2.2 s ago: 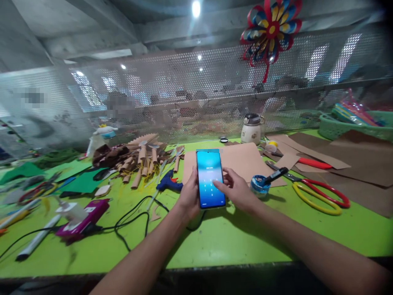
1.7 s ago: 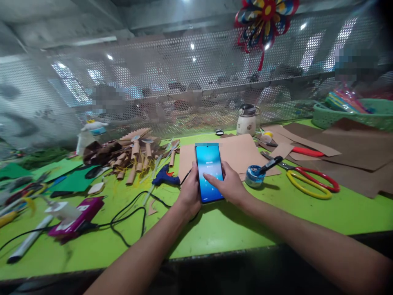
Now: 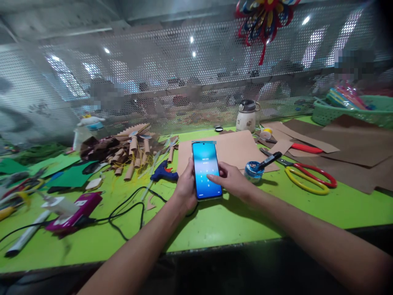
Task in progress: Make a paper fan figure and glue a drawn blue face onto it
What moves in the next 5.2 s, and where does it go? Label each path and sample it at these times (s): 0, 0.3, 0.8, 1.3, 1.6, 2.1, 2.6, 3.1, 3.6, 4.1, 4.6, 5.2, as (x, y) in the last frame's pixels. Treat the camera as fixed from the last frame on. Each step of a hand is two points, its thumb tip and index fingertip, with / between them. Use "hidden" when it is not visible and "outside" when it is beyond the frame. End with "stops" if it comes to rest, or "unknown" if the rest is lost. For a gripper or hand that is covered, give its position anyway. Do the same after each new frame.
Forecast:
right hand: (208, 177)/(208, 170) (208, 181)/(207, 168) (209, 174)/(207, 169) (218, 162)/(206, 164) (216, 164)/(205, 166) (217, 183)/(205, 166) (211, 183)/(206, 166) (210, 178)/(206, 168) (218, 162)/(215, 165) (228, 163)/(225, 161) (226, 164)/(222, 155) (225, 165)/(223, 153)

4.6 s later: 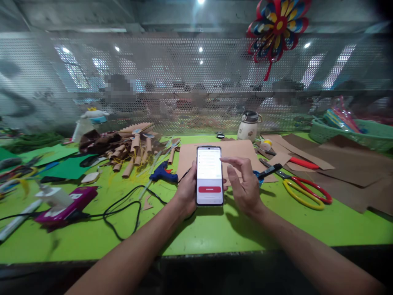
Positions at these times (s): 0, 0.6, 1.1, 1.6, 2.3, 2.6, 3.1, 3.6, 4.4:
right hand: (230, 170)/(226, 161) (228, 171)/(227, 159) (227, 172)/(227, 158) (227, 173)/(227, 161) (227, 172)/(223, 160) (226, 173)/(223, 159) (226, 175)/(222, 161) (219, 183)/(209, 168) (225, 179)/(216, 167)

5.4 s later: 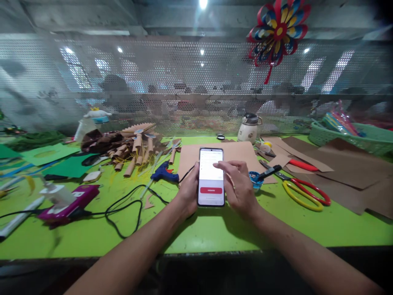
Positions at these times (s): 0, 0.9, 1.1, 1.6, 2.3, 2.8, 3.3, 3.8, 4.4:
right hand: (226, 179)/(216, 164) (220, 183)/(211, 165) (224, 180)/(216, 162) (227, 178)/(221, 168) (229, 178)/(225, 168) (224, 169)/(219, 176) (221, 172)/(215, 178) (219, 172)/(213, 174) (217, 173)/(214, 175)

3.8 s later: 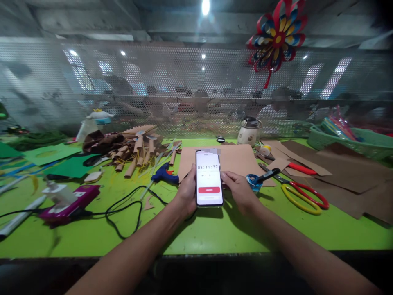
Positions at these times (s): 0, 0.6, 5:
left hand: (197, 166)/(211, 169) (195, 167)/(208, 169) (223, 213)/(225, 215)
right hand: (219, 174)/(213, 176) (217, 175)/(214, 177) (197, 125)/(199, 121)

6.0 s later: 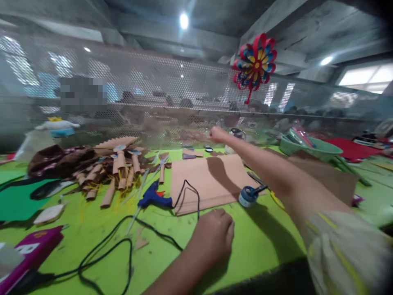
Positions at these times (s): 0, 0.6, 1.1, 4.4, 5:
black glue gun cord: (197, 193) (197, 193) (198, 203) (193, 188) (193, 188)
long tan paper strip: (285, 167) (285, 167) (285, 167) (283, 160) (276, 159)
left hand: (231, 225)/(231, 235) (228, 220)/(228, 231) (146, 171)/(150, 168) (217, 214)/(221, 220) unknown
right hand: (205, 139)/(206, 136) (287, 164)/(286, 168) (185, 189)/(189, 194) (285, 161)/(286, 159) unknown

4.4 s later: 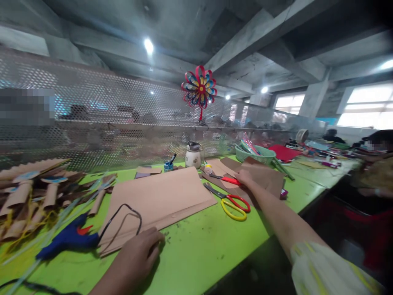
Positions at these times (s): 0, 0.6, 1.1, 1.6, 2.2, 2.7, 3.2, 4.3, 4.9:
long tan paper strip: (232, 170) (220, 167) (198, 162) (121, 246) (132, 248) (233, 162) (241, 189) stops
wide tan paper sheet: (218, 170) (218, 170) (218, 170) (218, 170) (218, 170) (218, 170) (218, 170) (228, 177) (231, 155)

